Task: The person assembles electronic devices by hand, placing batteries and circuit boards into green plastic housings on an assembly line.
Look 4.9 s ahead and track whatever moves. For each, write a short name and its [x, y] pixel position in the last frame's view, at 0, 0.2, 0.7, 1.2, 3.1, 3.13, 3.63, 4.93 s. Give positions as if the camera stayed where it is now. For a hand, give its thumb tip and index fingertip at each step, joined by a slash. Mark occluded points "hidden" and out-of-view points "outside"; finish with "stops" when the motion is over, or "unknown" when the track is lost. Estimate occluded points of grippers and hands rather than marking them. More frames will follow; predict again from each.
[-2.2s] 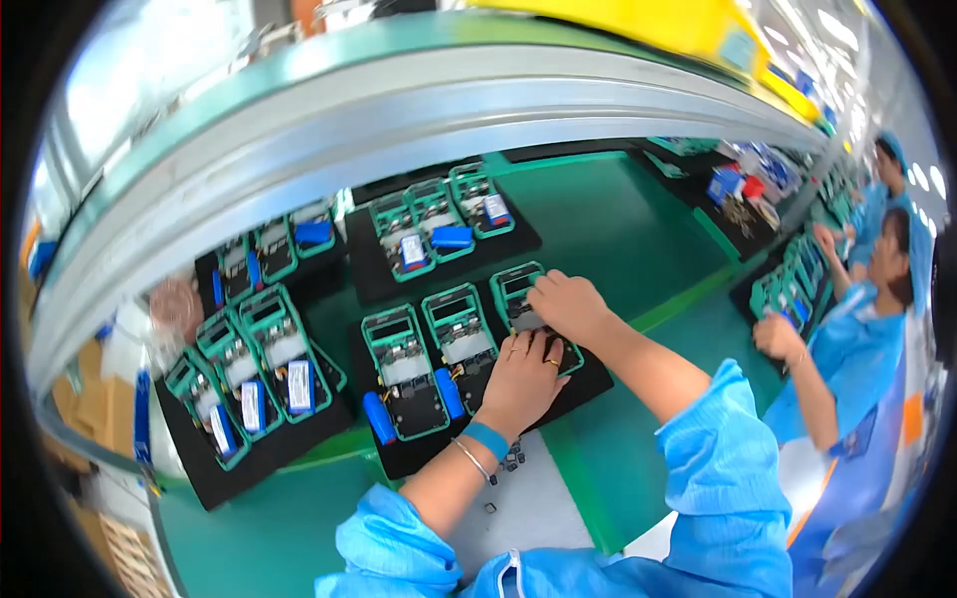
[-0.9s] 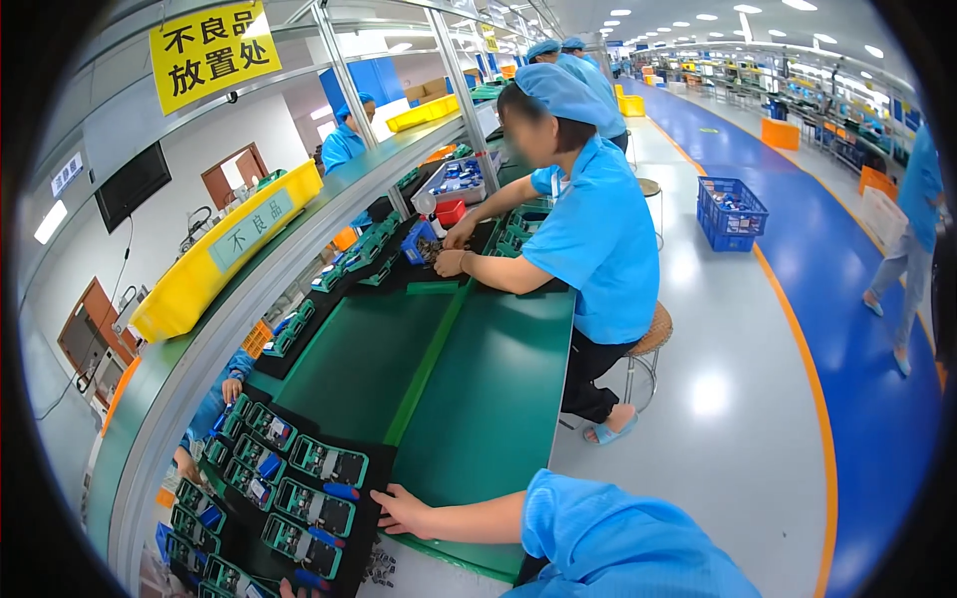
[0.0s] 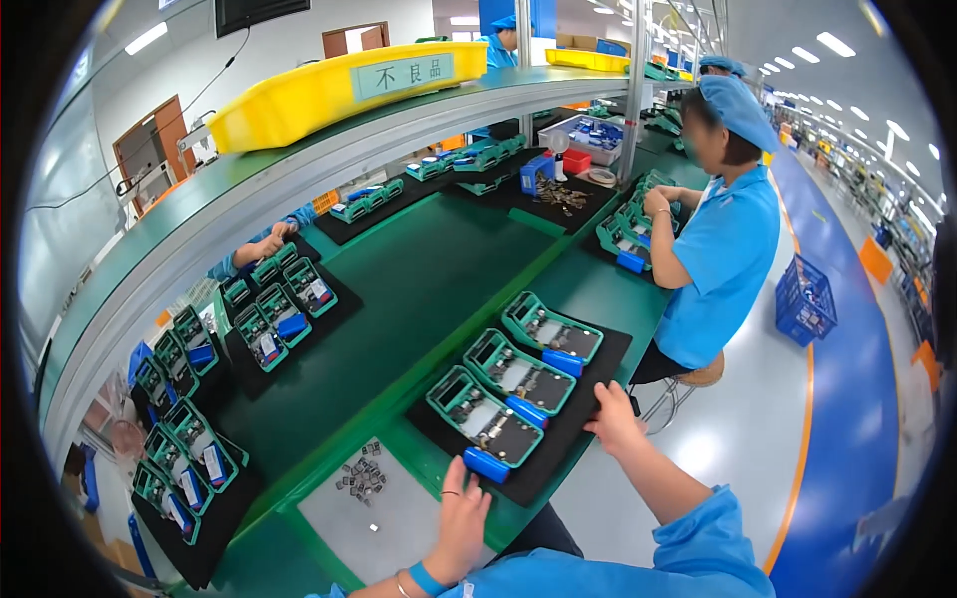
black foam tray with three green housings: [517, 395] [539, 372] [553, 336] [555, 328] stops
black foam tray with three green housings: [284, 317] [284, 317] [284, 317] [284, 317] [323, 395] [324, 400] [322, 429] [346, 416]
green device housing: hidden hidden hidden hidden [294, 414] [297, 420] [298, 444] [307, 439]
green device housing: hidden hidden hidden hidden [318, 385] [320, 392] [330, 403] [330, 403]
blue battery pack: hidden hidden hidden hidden [314, 431] [316, 438] [323, 460] [296, 469]
blue battery pack: hidden hidden hidden hidden [333, 404] [335, 411] [350, 429] [350, 429]
blue battery pack: hidden hidden hidden hidden [367, 356] [369, 360] [384, 372] [384, 372]
left hand: [477, 491]/[456, 457] [506, 465]/[489, 432] [483, 416]/[482, 394] [337, 433]/[323, 400] [309, 480]/[317, 473] [314, 488]/[322, 480] [328, 494]/[298, 470] [363, 478]/[337, 451]
right hand: [596, 383]/[591, 385] [619, 376]/[617, 367] [515, 442]/[511, 427] [462, 468]/[450, 447] [431, 370]/[435, 362] [435, 374]/[437, 366] [405, 522]/[402, 516] [335, 445]/[331, 442]

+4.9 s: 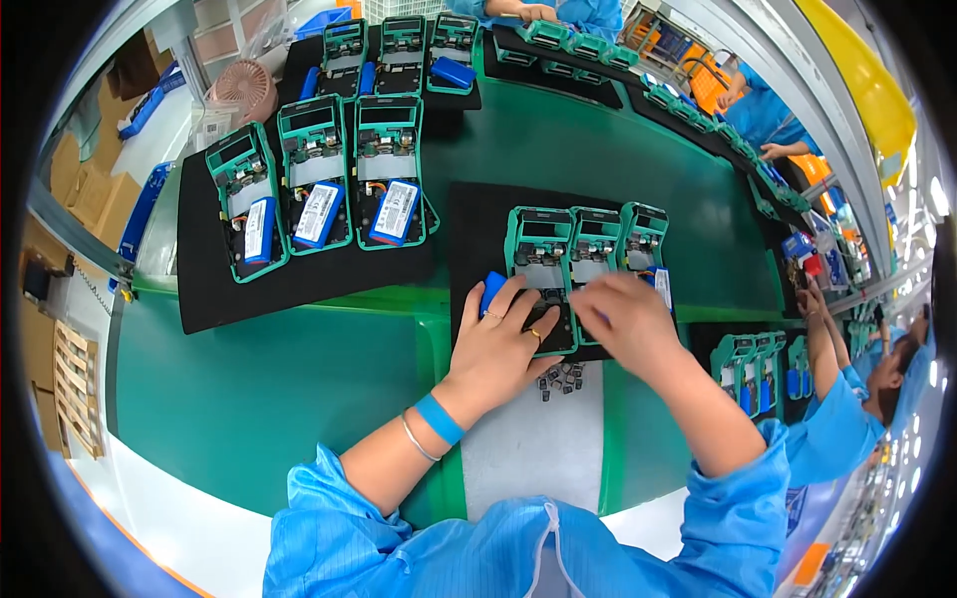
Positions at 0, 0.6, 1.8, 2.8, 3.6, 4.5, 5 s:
green device housing: [540, 278] [543, 279] [516, 248] [516, 256] stops
blue battery pack: [495, 295] [498, 297] [470, 295] stops
blue battery pack: [609, 320] [609, 320] [609, 320] [564, 319] hidden hidden hidden
left hand: [548, 359]/[553, 313] [558, 361]/[556, 315] [545, 334]/[558, 287] [567, 346]/[576, 302] [586, 336]/[593, 296] [586, 330]/[590, 295] [592, 330]/[592, 295]
right hand: [576, 317]/[578, 312] [568, 288]/[567, 284] [545, 406]/[538, 394] [552, 425]/[556, 420] [601, 271]/[602, 269] [601, 298]/[605, 295] [578, 394]/[571, 385]

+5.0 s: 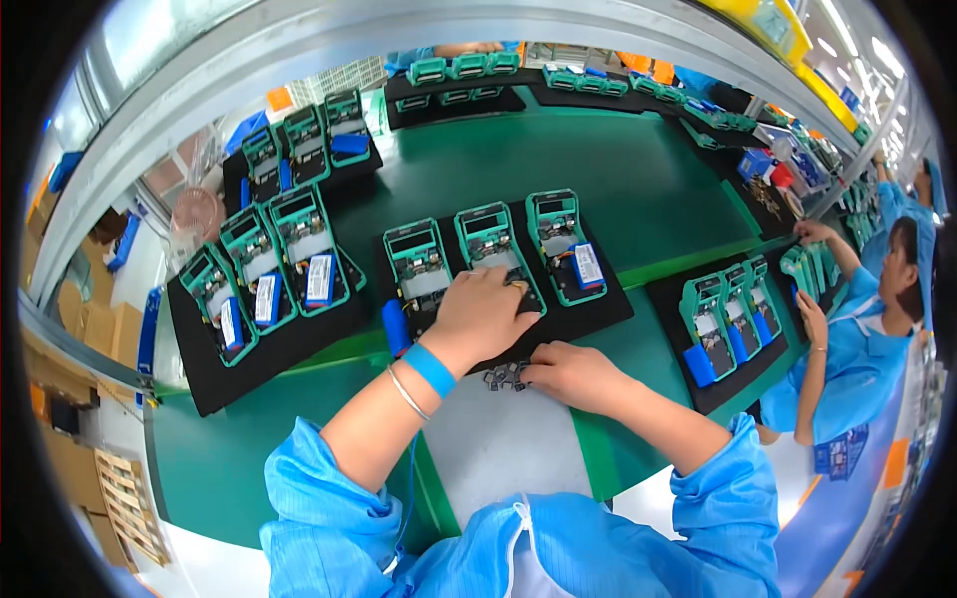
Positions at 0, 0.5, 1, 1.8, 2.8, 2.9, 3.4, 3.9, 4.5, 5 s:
black foam tray with three green housings: [501, 277] [501, 277] [501, 277] [501, 277] [501, 277] [501, 277] [501, 277] [534, 275] [501, 279] [519, 283]
green device housing: [420, 275] [420, 275] [420, 275] [420, 275] [420, 275] [420, 275] [420, 275] [472, 287] [430, 291] [457, 292]
green device housing: [495, 260] [492, 251] [492, 251] [492, 251] [492, 251] [492, 251] [492, 251] [548, 262] [509, 272] [533, 273]
blue battery pack: [396, 326] [396, 326] [396, 326] [396, 326] [396, 326] [396, 326] [396, 326] [421, 335] [386, 331] [406, 334]
blue battery pack: hidden [475, 300] [475, 300] [475, 300] [475, 300] [475, 300] [475, 300] [517, 303] [475, 317] [500, 320]
blue battery pack: [586, 265] [585, 260] [549, 281] hidden hidden hidden hidden [604, 280] [573, 284] [591, 286]
left hand: [532, 321]/[524, 290] [588, 285]/[591, 247] [558, 297]/[541, 245] [578, 311]/[572, 265] [583, 310]/[575, 265] unknown
right hand: [543, 386]/[531, 379] [546, 387]/[543, 382] [549, 395]/[548, 389] [580, 255]/[581, 250] [586, 255]/[586, 251] [588, 255]/[588, 250] [594, 240]/[590, 232] [637, 337]/[646, 310] [655, 364]/[662, 339] [622, 318]/[612, 325]

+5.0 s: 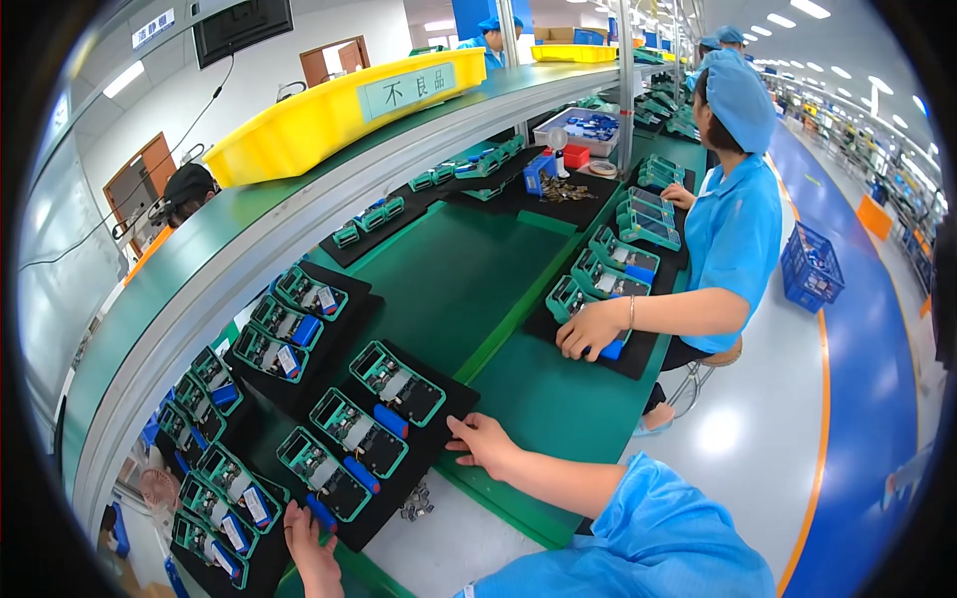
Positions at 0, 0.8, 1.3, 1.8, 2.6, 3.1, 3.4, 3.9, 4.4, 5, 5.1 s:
black foam tray with three green housings: [362, 441] [394, 430] [397, 430] [451, 416] [496, 398] [501, 380] [506, 376] [536, 357] stops
small blue parts bin: hidden hidden [245, 357] [245, 357] [200, 402] [245, 490] [284, 517] [314, 512] [194, 592] outside outside
green device housing: [323, 472] [352, 472] [351, 470] [405, 443] [466, 424] [475, 402] [485, 398] [514, 383] stops
green device housing: [359, 432] [385, 423] [388, 423] [449, 392] [507, 381] [513, 360] [520, 352] [546, 337] stops
blue battery pack: [320, 513] [348, 504] [346, 502] [412, 484] [475, 463] [491, 437] [500, 429] [527, 415] stops
blue battery pack: [362, 474] [397, 463] [399, 463] [460, 430] [514, 413] [525, 394] [534, 385] [560, 367] stops
blue battery pack: [390, 420] [425, 405] [426, 405] [500, 369] [553, 356] [553, 341] [556, 334] [572, 322] stops
left hand: [294, 513]/[292, 501] [408, 522]/[356, 500] [400, 519]/[387, 509] [217, 448]/[215, 446] [197, 416]/[203, 415] [256, 516]/[257, 505] [310, 548]/[287, 534] [329, 548]/[291, 531] outside outside outside
right hand: [449, 418]/[456, 422] [493, 411]/[499, 406] [472, 422]/[470, 426] [528, 397]/[529, 400] [537, 395]/[547, 377] [490, 442]/[492, 412] [497, 429]/[494, 406] outside outside [493, 594]/[482, 584] [495, 588]/[484, 584]

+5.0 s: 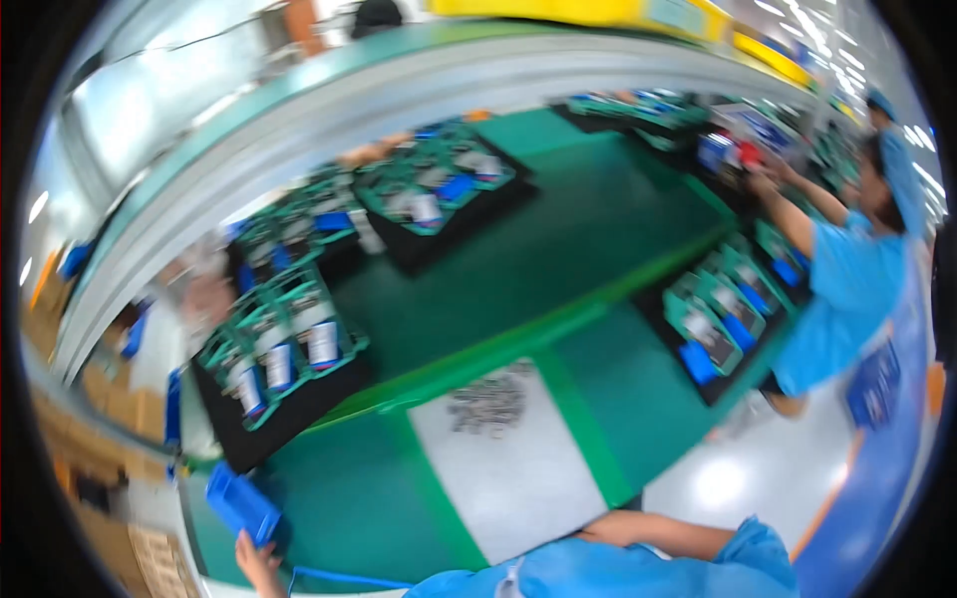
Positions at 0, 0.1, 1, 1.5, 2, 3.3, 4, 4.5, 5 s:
black foam tray with three green housings: [437, 187] [437, 187] [437, 187] [480, 200] [517, 228] [529, 303] stops
green device housing: [399, 200] [399, 200] [399, 200] [443, 215] [454, 244] [482, 319] [484, 312] [475, 312] [472, 313]
green device housing: [437, 176] [437, 176] hidden hidden [501, 218] [538, 284] stops
blue battery pack: [425, 211] [425, 211] [425, 211] [449, 216] [472, 272] [512, 358] [475, 355] [448, 352] [448, 354]
blue battery pack: [455, 187] [455, 187] [455, 187] [483, 195] [518, 250] [565, 333] stops
left hand: [241, 527]/[241, 524] [229, 521]/[221, 519] [436, 276]/[404, 264] [446, 268]/[404, 263] [449, 314]/[413, 305] [539, 375]/[528, 335] [507, 355]/[494, 324] [549, 371]/[531, 340] [557, 369]/[537, 341]
right hand: [570, 539]/[556, 524] [604, 534]/[584, 526] [558, 222]/[569, 206] [544, 193]/[568, 186] [590, 268]/[618, 249] [553, 457]/[560, 451] [571, 469]/[573, 463] [530, 318]/[525, 314] [528, 307]/[525, 302]

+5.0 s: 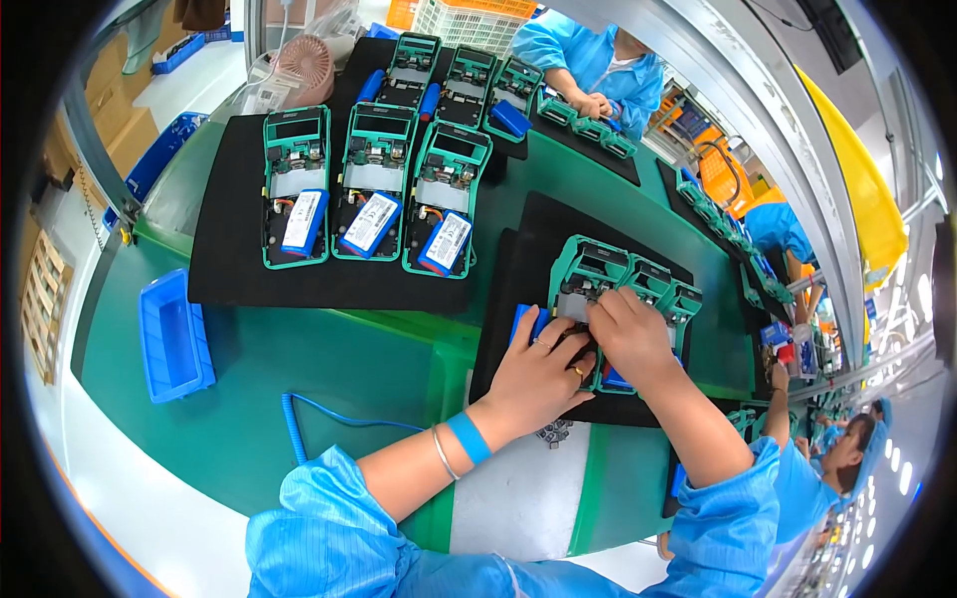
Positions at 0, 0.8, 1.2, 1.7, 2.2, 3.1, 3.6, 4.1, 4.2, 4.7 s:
green device housing: [580, 306] [569, 295] [562, 283] stops
green device housing: [636, 314] [636, 314] [636, 314] [636, 314] [636, 314] [615, 313] stops
blue battery pack: [619, 377] [619, 377] [619, 377] [624, 373] [603, 340] [600, 310] [600, 310] [600, 310] [600, 310] hidden
left hand: [582, 395]/[587, 362] [554, 378]/[563, 346] [541, 365]/[560, 323] [610, 386]/[637, 352] [590, 319]/[617, 291] [589, 384]/[619, 342] stops
right hand: [600, 327]/[604, 323] [612, 356]/[623, 358] [557, 451]/[561, 444] [533, 450]/[545, 443] [566, 454]/[569, 452] [609, 422]/[611, 418] [632, 331]/[639, 330] [640, 317]/[643, 313] [641, 314]/[644, 310] [554, 449]/[558, 441]

